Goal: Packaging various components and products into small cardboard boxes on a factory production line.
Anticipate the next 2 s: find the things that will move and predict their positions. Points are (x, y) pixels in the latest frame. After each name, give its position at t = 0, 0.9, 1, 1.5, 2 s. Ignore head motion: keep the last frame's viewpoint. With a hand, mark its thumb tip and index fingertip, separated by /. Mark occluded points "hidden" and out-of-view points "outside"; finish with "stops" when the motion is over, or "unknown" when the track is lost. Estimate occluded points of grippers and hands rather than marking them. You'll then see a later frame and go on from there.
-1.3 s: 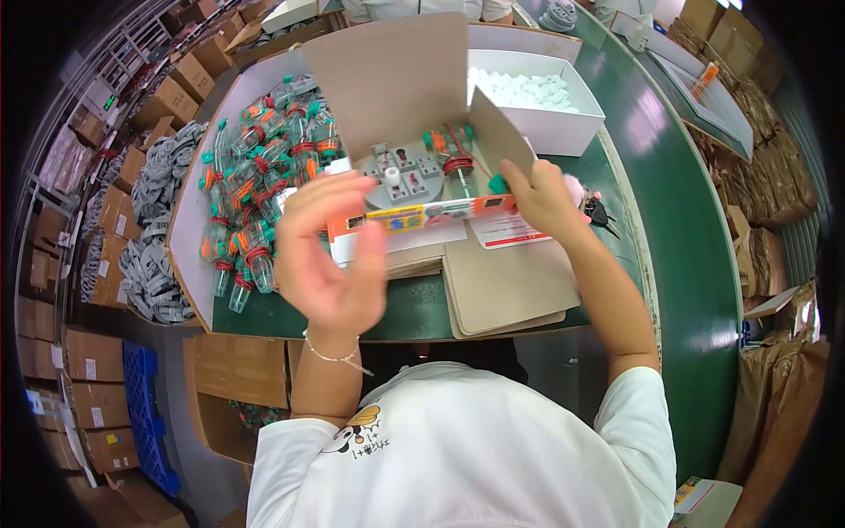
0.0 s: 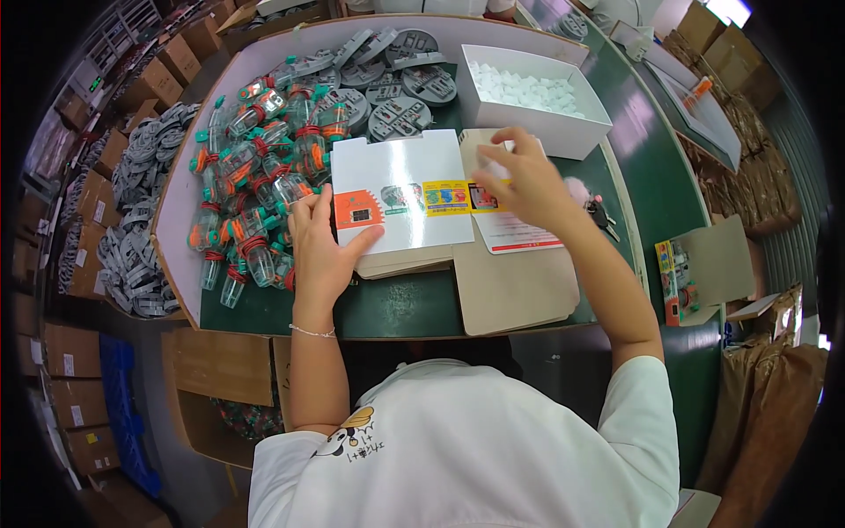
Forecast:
empty white printed folding carton: (425, 193) (487, 100) (459, 125) (444, 155) (459, 166)
left hand: (378, 233)/(325, 188) (393, 192)/(369, 134) (386, 182)/(346, 123) (390, 188)/(347, 136) (399, 211)/(417, 157)
right hand: (488, 177)/(486, 153) (578, 137)/(575, 128) (564, 173)/(571, 161) (518, 176)/(542, 129) (522, 201)/(538, 123)

